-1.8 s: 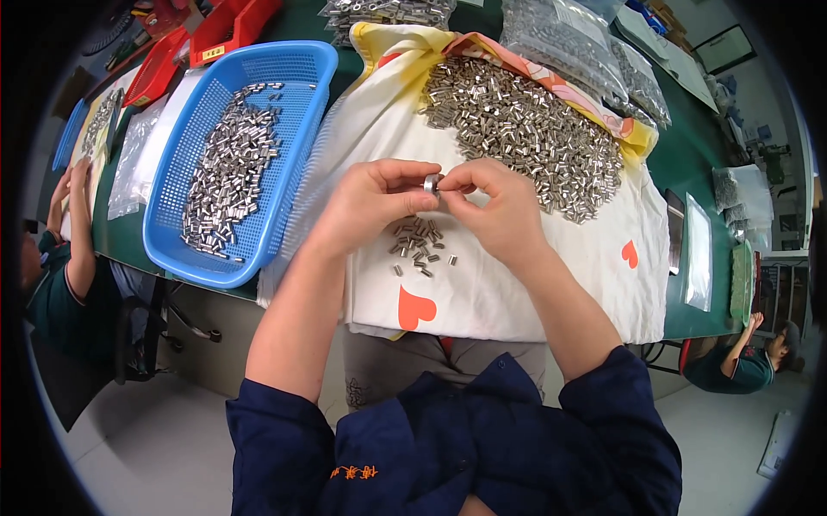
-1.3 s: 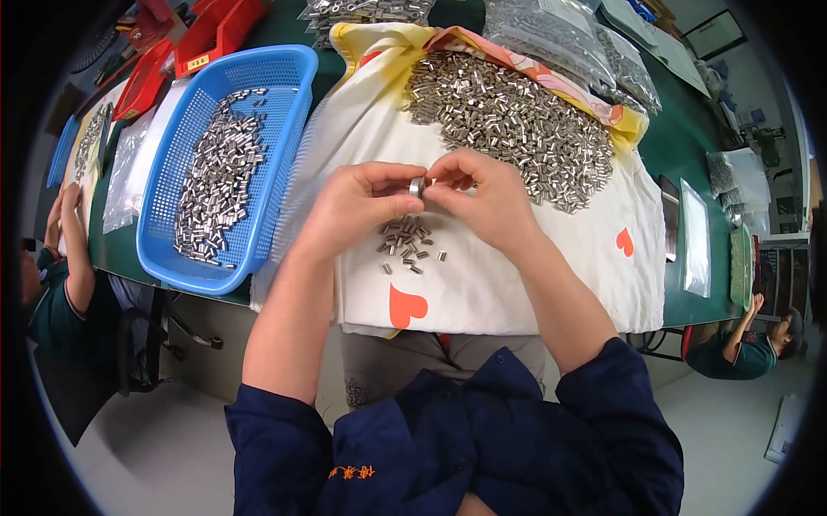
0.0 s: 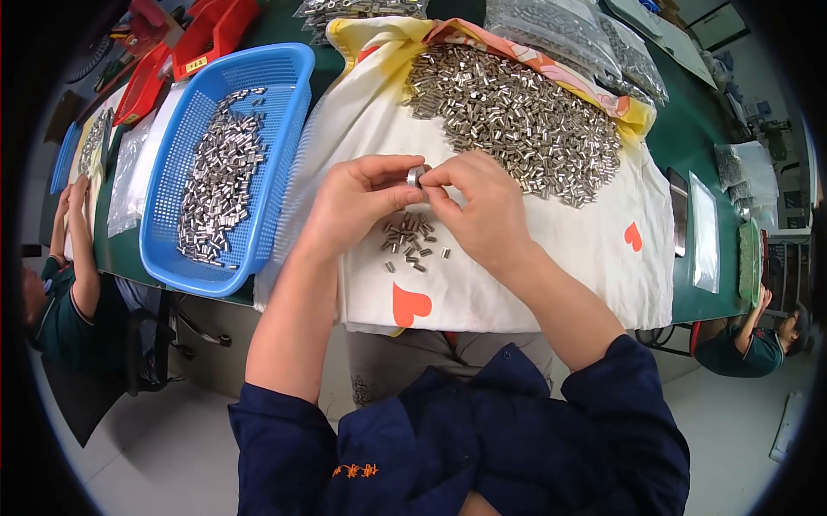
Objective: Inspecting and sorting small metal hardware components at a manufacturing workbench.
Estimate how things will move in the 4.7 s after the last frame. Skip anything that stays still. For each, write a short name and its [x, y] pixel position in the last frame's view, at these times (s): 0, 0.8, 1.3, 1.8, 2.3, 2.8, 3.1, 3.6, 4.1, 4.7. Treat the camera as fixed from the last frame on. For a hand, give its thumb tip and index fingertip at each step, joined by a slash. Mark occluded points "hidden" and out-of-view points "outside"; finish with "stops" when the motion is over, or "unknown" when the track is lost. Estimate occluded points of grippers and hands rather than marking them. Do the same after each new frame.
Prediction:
right hand: [434, 187]/[435, 183] [470, 179]/[468, 173] [438, 188]/[434, 180] [440, 189]/[443, 182] [470, 154]/[474, 149] [440, 186]/[437, 179] [437, 184]/[437, 178] [439, 191]/[434, 181] [479, 172]/[482, 170] [443, 188]/[440, 182]

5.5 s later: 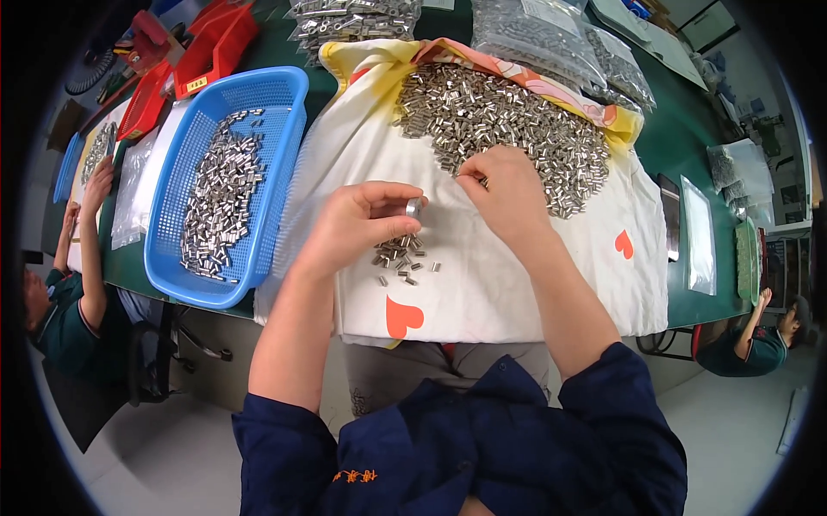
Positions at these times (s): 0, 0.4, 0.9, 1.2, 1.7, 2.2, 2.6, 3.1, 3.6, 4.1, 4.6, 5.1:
silver metal ring gauge: [413, 208] [411, 201] [410, 200] [413, 205] [416, 206] [408, 195] [406, 192] [417, 209] [413, 201] [408, 198] [412, 211] [416, 208]
left hand: [409, 227]/[417, 197] [409, 220]/[413, 189] [408, 217]/[412, 187] [410, 222]/[416, 190] [411, 225]/[419, 195] [408, 212]/[412, 181] [405, 208]/[408, 179] [418, 224]/[422, 198] [413, 216]/[418, 190] [408, 213]/[410, 184] [412, 223]/[417, 196] [416, 225]/[422, 196]
right hand: [467, 177]/[469, 173] [450, 188]/[446, 184] [424, 207]/[426, 202] [429, 210]/[428, 197] [455, 175]/[460, 169] [427, 204]/[425, 195] [423, 203]/[425, 198] [451, 169]/[453, 158] [450, 177]/[447, 172] [427, 205]/[424, 199] [460, 179]/[461, 169] [456, 179]/[454, 176]

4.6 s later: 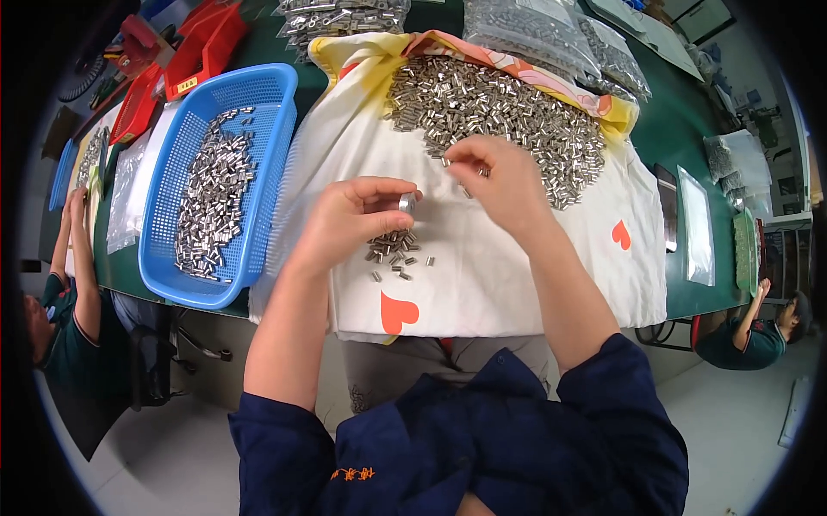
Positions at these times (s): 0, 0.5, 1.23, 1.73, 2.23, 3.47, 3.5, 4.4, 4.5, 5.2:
silver metal ring gauge: [407, 204] [411, 201] [407, 189] [406, 190] [420, 211] [407, 190] [407, 191] [411, 196] [409, 190] [402, 185]
left hand: [407, 216]/[412, 189] [411, 218]/[417, 189] [406, 202]/[409, 174] [405, 207]/[408, 177] [417, 225]/[423, 197] [406, 205]/[409, 177] [407, 205]/[410, 178] [411, 211]/[417, 185] [409, 206]/[414, 179] [403, 199]/[405, 173]
right hand: [455, 170]/[456, 160] [451, 171]/[450, 168] [426, 193]/[423, 185] [426, 199]/[422, 190] [457, 156]/[455, 149] [425, 198]/[424, 192] [424, 198]/[424, 192] [439, 170]/[447, 169] [442, 171]/[445, 170] [422, 195]/[423, 190]

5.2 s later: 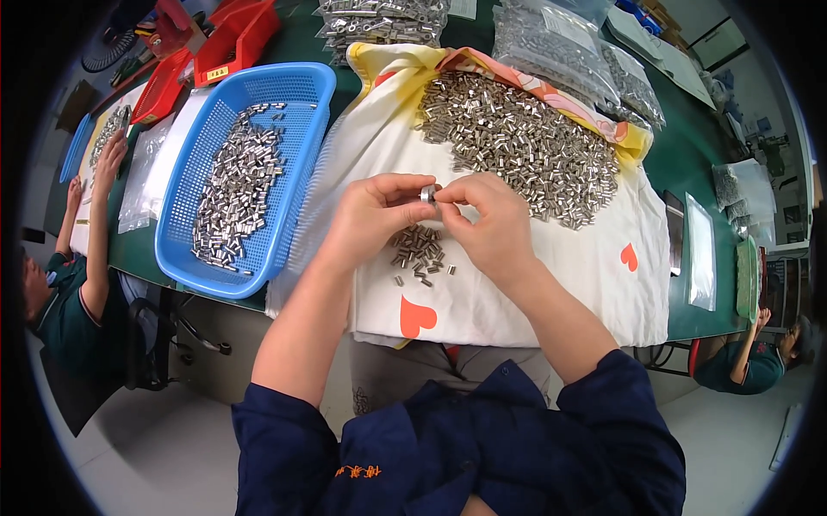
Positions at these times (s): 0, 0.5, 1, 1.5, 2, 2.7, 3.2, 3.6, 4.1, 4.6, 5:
silver metal ring gauge: [428, 195] [426, 197] [429, 208] [439, 213] [434, 195] [428, 201] [437, 221] [436, 212] [427, 202] [429, 208] [435, 209]
left hand: [428, 208]/[431, 183] [425, 213]/[430, 182] [427, 222]/[432, 191] [436, 229]/[441, 203] [430, 212]/[434, 181] [427, 217]/[428, 190] [437, 237]/[442, 210] [435, 228]/[441, 201] [423, 220]/[431, 188] [430, 222]/[432, 195] [430, 228]/[436, 199]
right hand: [447, 205]/[449, 201] [447, 207]/[449, 203] [450, 209]/[450, 195] [462, 174]/[460, 168] [457, 203]/[453, 194] [444, 212]/[449, 208] [482, 172]/[482, 166] [470, 176]/[469, 173] [447, 210]/[443, 204] [447, 211]/[448, 203] [469, 173]/[468, 167]

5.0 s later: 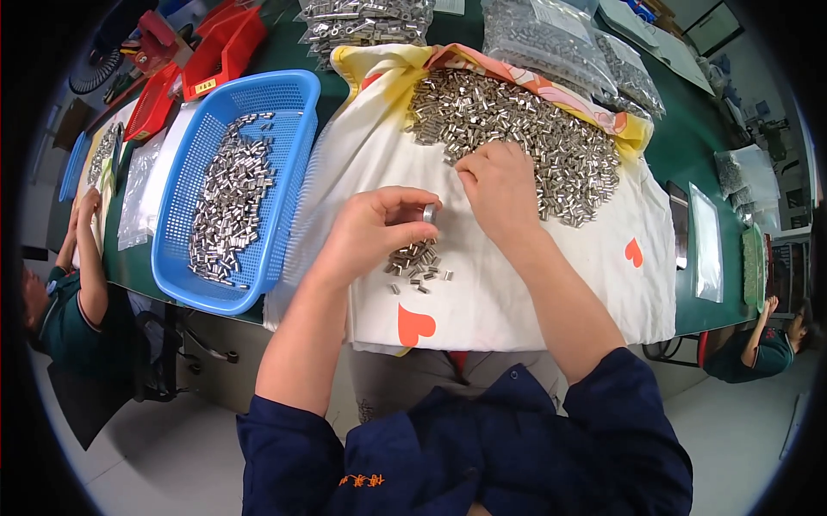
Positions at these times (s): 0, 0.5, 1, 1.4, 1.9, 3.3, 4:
silver metal ring gauge: [430, 214] [424, 201] [426, 207] [429, 215] [425, 207] [430, 213] [420, 200]
left hand: [425, 234]/[431, 204] [422, 218]/[423, 186] [427, 223]/[427, 194] [431, 232]/[432, 207] [427, 222]/[430, 195] [431, 229]/[434, 203] [419, 217]/[420, 188]
right hand: [464, 175]/[462, 169] [444, 211]/[438, 206] [443, 214]/[440, 201] [452, 163]/[453, 160] [462, 182]/[459, 180] [464, 186]/[459, 176] [437, 210]/[441, 209]

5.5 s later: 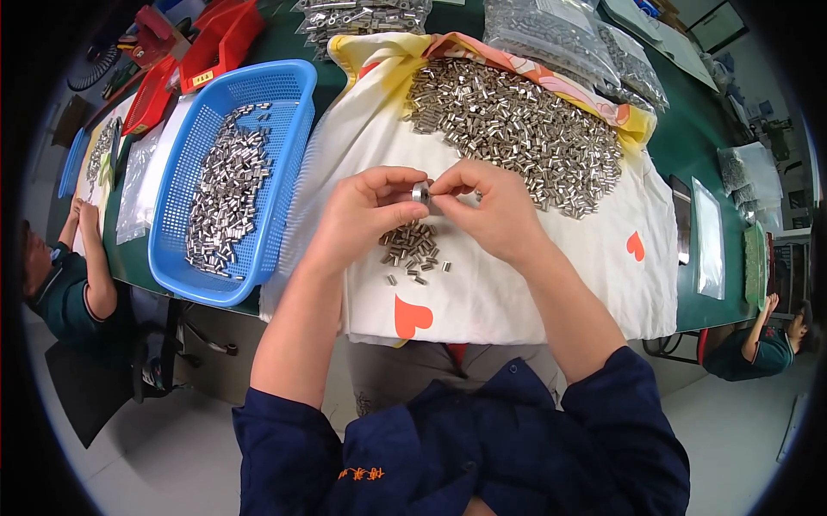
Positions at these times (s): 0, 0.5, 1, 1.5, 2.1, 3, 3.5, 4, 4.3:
right hand: [441, 198]/[438, 193] [439, 203]/[442, 193] [471, 171]/[475, 167] [442, 195]/[438, 189] [448, 207]/[452, 194] [480, 170]/[476, 169] [436, 200]/[436, 194] [462, 185]/[460, 174] [475, 180]/[473, 172]

